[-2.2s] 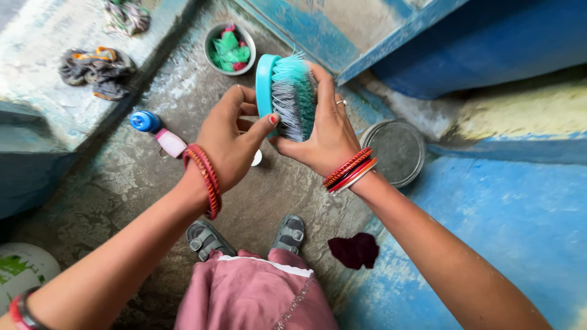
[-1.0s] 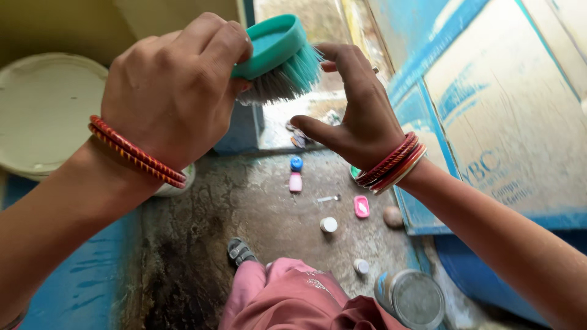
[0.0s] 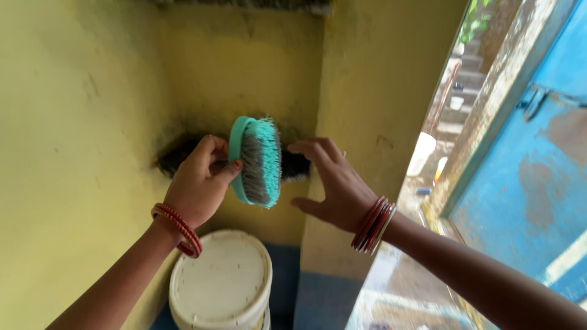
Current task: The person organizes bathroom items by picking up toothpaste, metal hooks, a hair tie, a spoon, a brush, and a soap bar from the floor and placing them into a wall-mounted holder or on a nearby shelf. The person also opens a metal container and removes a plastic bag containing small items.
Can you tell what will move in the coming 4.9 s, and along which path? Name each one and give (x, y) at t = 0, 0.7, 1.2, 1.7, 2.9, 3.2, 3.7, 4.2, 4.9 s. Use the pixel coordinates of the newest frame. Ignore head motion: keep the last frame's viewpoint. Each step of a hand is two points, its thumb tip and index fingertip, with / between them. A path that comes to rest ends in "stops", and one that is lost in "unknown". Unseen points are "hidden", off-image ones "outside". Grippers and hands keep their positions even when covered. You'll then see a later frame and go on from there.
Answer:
teal scrub brush: (255, 161) (243, 56) outside outside outside outside outside outside hidden
left hand: (240, 161)/(235, 155) (214, 42)/(224, 54) outside outside (266, 27)/outside (269, 31)/outside (276, 47)/outside (300, 117)/(295, 99) (351, 317)/(343, 313)
right hand: (296, 203)/(294, 147) (256, 113)/(243, 42) (262, 32)/outside outside outside outside outside (326, 106)/(322, 98) (380, 316)/(376, 308)

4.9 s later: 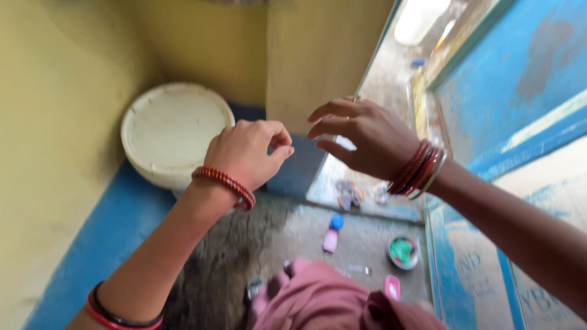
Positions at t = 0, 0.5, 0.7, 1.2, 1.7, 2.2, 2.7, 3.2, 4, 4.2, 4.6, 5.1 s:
pink bottle: (330, 240) (330, 240) (330, 240) (330, 240) (330, 240) (330, 240) (330, 240) (330, 240) (333, 248) (344, 249) (370, 244) (396, 249)
left hand: (289, 149)/(282, 146) (347, 225)/(338, 214) (379, 241)/(371, 230) (459, 279)/(450, 264) (455, 255)/(448, 245) (422, 212)/(417, 206) (375, 226)/(372, 222) (329, 244)/(324, 237) (333, 251)/(329, 242) (342, 255)/(346, 240) (359, 246)/(372, 236) (385, 254)/(399, 243)
right hand: (319, 146)/(317, 139) (379, 225)/(375, 217) (409, 245)/(404, 238) (483, 279)/(479, 269) (495, 284)/(491, 277) (453, 248)/(451, 244) (385, 241)/(384, 239) (344, 253)/(344, 252) (332, 252)/(335, 253) (340, 256)/(339, 256) (381, 246)/(375, 246) (407, 241)/(402, 250)

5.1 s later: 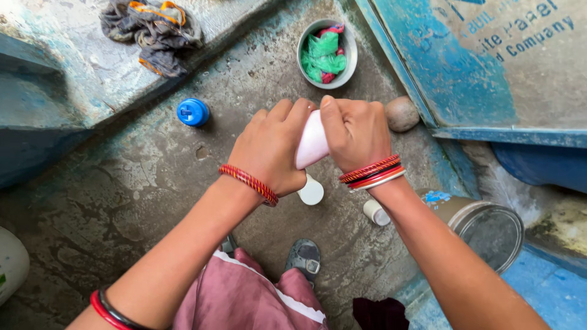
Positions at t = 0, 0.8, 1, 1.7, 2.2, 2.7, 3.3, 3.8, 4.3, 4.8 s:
pink bottle: (314, 138) (434, 118) hidden hidden hidden hidden hidden hidden hidden hidden
left hand: (298, 166)/(309, 110) (397, 116)/(411, 90) outside unknown
right hand: (324, 98)/(326, 120) (423, 70)/(396, 115) outside/(558, 28) unknown

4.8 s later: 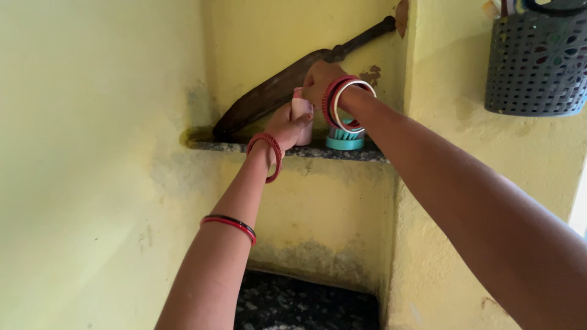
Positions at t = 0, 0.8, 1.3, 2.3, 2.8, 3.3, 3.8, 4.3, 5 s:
left hand: (312, 115)/(312, 109) (312, 114)/(277, 108) (295, 147)/(257, 128) outside outside unknown
right hand: (295, 92)/(316, 100) (302, 99)/(322, 93) (307, 137)/(313, 121) outside outside unknown

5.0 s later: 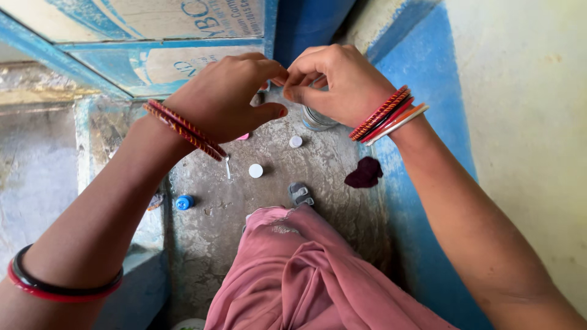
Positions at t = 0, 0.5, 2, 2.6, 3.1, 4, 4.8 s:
round metal lid: (320, 116) (320, 116) (320, 116) (320, 116) (320, 116) (323, 103) (321, 106)
left hand: (280, 113)/(281, 81) (321, 111)/(340, 77) (404, 3)/outside (343, 46)/(337, 28) (316, 87)/(314, 77) (313, 114)/(298, 110) (304, 114)/(298, 116)
right hand: (290, 96)/(288, 87) (337, 99)/(334, 89) (430, 2)/outside (344, 44)/(338, 45) (317, 87)/(315, 87) (338, 104)/(345, 84) (342, 99)/(345, 91)

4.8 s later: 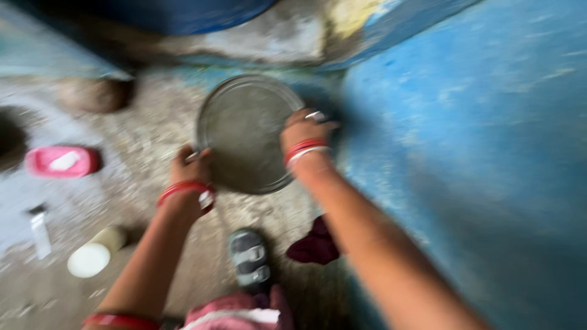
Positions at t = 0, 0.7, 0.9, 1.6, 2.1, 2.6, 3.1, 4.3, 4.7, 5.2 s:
round metal lid: (250, 134) (265, 122) (271, 110) (330, 157) (314, 143) (301, 146) (291, 141) stops
brown floral metal canister: (250, 142) (250, 142) (250, 142) (259, 129) (225, 130) (198, 137) (206, 139) stops
green plastic bag of soap bars: hidden hidden (242, 134) (260, 127) (230, 126) (208, 134) (211, 135) (200, 134) (256, 127) (324, 144)
left hand: (209, 149)/(200, 146) (234, 128)/(231, 139) (216, 123)/(222, 124) (210, 105)/(206, 82) (165, 137)/(154, 117) (144, 117)/(140, 94) (156, 123)/(158, 91) (163, 114)/(162, 112) (202, 100)/(209, 97) (293, 110)/(289, 107)
right hand: (296, 130)/(304, 110) (243, 178)/(254, 136) (269, 156)/(280, 124) (328, 186)/(334, 185) (320, 171)/(323, 170) (309, 176)/(308, 179) (298, 150)/(309, 143) (247, 141)/(245, 133) (324, 144)/(319, 128) (365, 173)/(369, 160)

